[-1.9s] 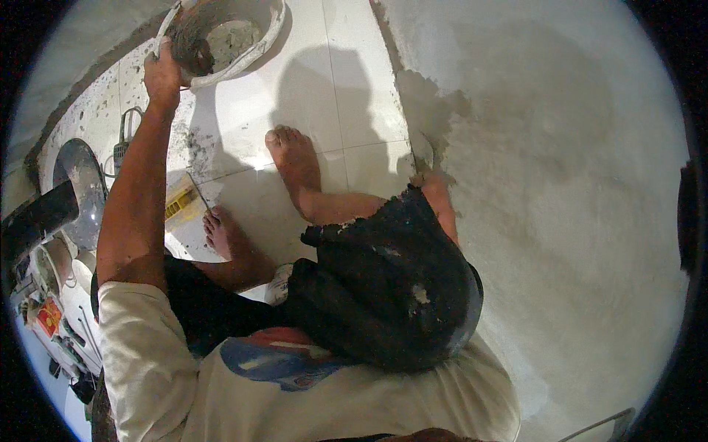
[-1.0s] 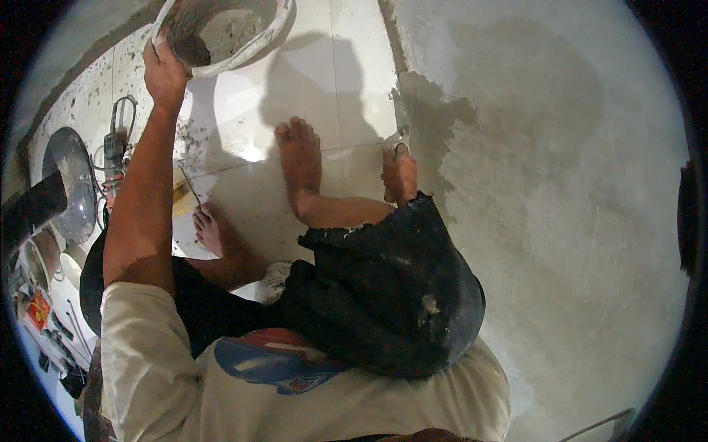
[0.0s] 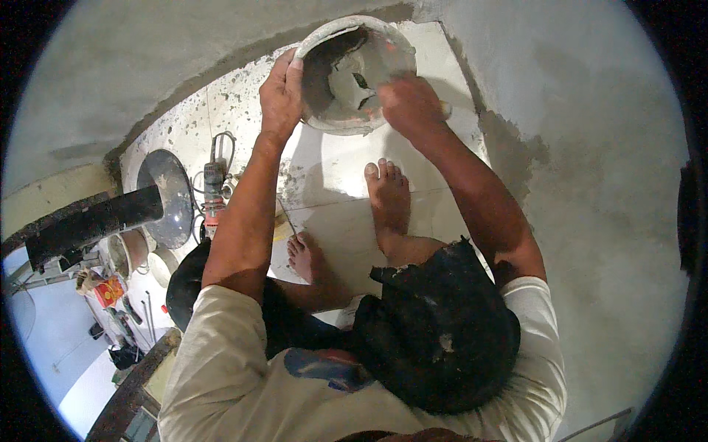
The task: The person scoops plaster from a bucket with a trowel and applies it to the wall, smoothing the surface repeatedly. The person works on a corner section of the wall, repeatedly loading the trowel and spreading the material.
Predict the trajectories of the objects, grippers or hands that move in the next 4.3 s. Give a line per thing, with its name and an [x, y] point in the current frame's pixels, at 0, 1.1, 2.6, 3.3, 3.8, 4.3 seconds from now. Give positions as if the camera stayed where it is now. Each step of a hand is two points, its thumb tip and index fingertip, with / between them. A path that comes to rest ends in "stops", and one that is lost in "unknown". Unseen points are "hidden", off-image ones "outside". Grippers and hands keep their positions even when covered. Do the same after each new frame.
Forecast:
plastic plaster bucket: [354, 75] [312, 70] [318, 68] stops
wooden-handled trowel: [367, 94] [479, 135] [484, 121] [489, 141] [479, 154] [476, 132]
left hand: [298, 62]/[299, 51] [247, 86]/[262, 88] [256, 81]/[266, 80] stops
right hand: [385, 100]/[390, 99] [465, 156]/[469, 162] [467, 133]/[474, 140] [482, 157]/[478, 162] [467, 176]/[472, 183] [463, 151]/[473, 158]

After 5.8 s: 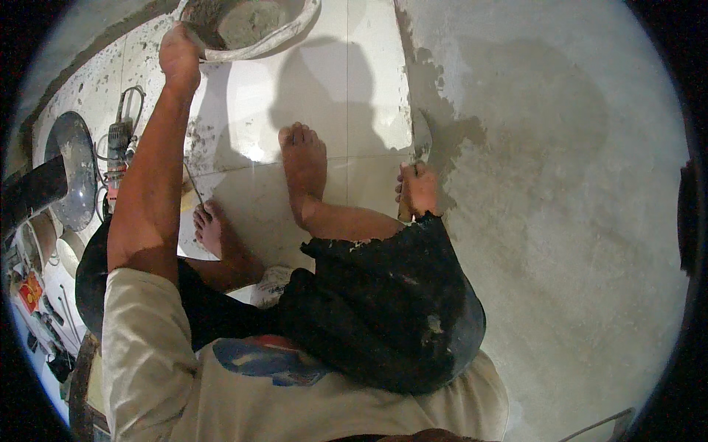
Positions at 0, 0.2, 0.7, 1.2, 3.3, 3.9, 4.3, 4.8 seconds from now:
plastic plaster bucket: [250, 20] [254, 19] [259, 14] [286, 30] [239, 36] stops
wooden-handled trowel: [420, 146] [411, 135] [411, 120] [345, 74] [425, 124] [417, 110] [453, 126] [450, 127]
left hand: [185, 26]/[193, 26] [200, 36]/[207, 37] [250, 40]/[258, 36] [251, 77]/[248, 57] [231, 283]/[241, 236] [230, 238]/[242, 201] [234, 232]/[237, 199] [242, 227]/[246, 196]
right hand: [402, 166]/[403, 175] [394, 159]/[399, 167] [397, 136]/[402, 141] [370, 112]/[376, 100] [400, 142]/[407, 150] [401, 133]/[404, 138] [426, 151]/[426, 158] [433, 155]/[428, 163]

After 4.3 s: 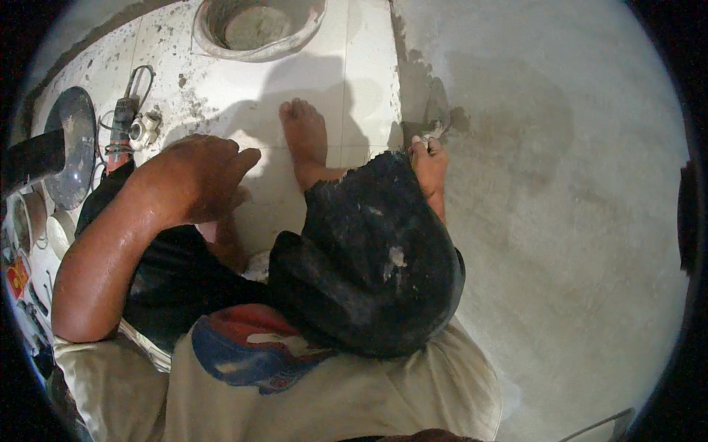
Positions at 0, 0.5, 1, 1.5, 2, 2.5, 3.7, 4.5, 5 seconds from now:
wooden-handled trowel: [437, 116] [434, 116] [417, 128] [409, 145] [415, 123] [436, 125] [422, 110] [440, 101] [413, 128]
right hand: [413, 139]/[413, 146] [419, 142]/[415, 149] [403, 150]/[399, 156] [395, 167]/[400, 170] [397, 145]/[402, 148] [408, 150]/[413, 154] [409, 131]/[412, 142] [417, 124]/[413, 135] [401, 144]/[403, 147]

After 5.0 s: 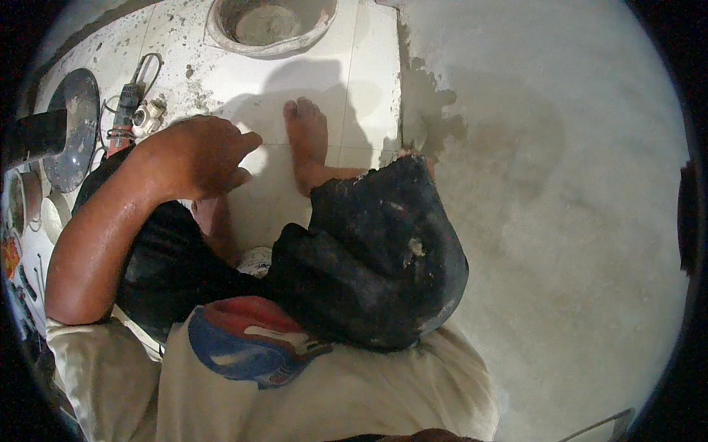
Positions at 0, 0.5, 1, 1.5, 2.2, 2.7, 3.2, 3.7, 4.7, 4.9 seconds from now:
plastic plaster bucket: [271, 20] [271, 20] [271, 20] [271, 20] [271, 20] [271, 20] [271, 20] [271, 20] [282, 15] [297, 19]
wooden-handled trowel: [415, 137] [412, 128] [420, 142] [409, 108] [404, 139] [403, 131] [438, 152] [412, 156] [317, 29] [303, 24]
left hand: [232, 180]/[248, 143] [234, 181]/[238, 155] [243, 178]/[259, 145] [232, 180]/[250, 142] [234, 178]/[252, 141] [235, 182]/[252, 143] [232, 178]/[245, 140] [231, 170]/[241, 133] outside outside
right hand: [402, 152]/[403, 155] [402, 145]/[400, 149] [406, 148]/[411, 147] [389, 127]/[393, 127] [390, 153]/[394, 158] [389, 146]/[395, 153] [415, 170]/[415, 175] [398, 174]/[403, 179] [344, 36]/[346, 34] [329, 27]/[330, 29]

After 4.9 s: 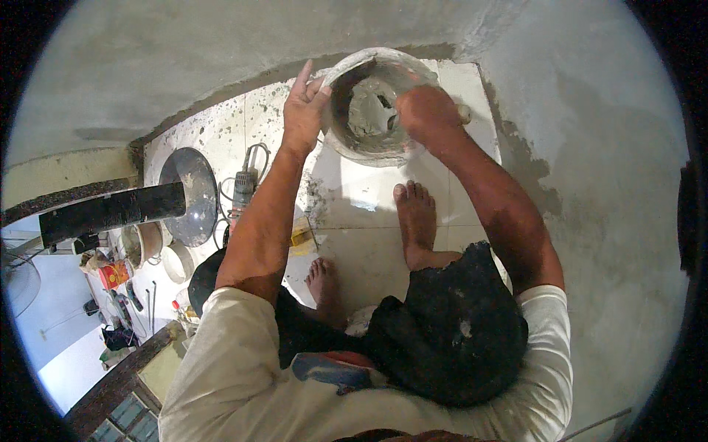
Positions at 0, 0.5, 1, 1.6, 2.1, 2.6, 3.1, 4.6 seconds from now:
plastic plaster bucket: [378, 106] [379, 107] [361, 105] stops
wooden-handled trowel: [384, 114] [372, 126] [457, 143] [505, 169] [499, 148] [517, 156] [505, 155] [523, 202]
left hand: [328, 89]/[312, 65] [324, 100]/[305, 80] [299, 110]/[287, 99] [246, 156]/[247, 130] [268, 168]/[269, 131] [260, 167]/[257, 128] [266, 164]/[262, 126] [266, 160]/[260, 121]
right hand: [409, 114]/[412, 113] [395, 139]/[398, 138] [453, 181]/[464, 169] [491, 188]/[491, 195] [484, 169]/[490, 174] [500, 176]/[499, 183] [494, 175]/[496, 184] [513, 215]/[511, 223]

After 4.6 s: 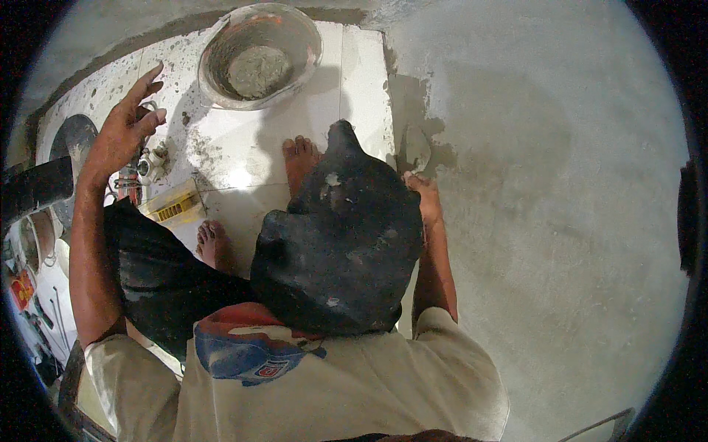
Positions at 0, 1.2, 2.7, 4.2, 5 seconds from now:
wooden-handled trowel: [416, 157] [430, 171] [414, 126] [391, 118] [401, 114]
left hand: [160, 111]/[160, 69] [164, 100]/[164, 60] [170, 98]/[171, 59] [161, 105]/[160, 65] [159, 102]/[156, 64]
right hand: [406, 168]/[403, 177] [417, 167]/[410, 174] [402, 127]/[396, 133] [377, 131]/[383, 139] [380, 132]/[388, 134]

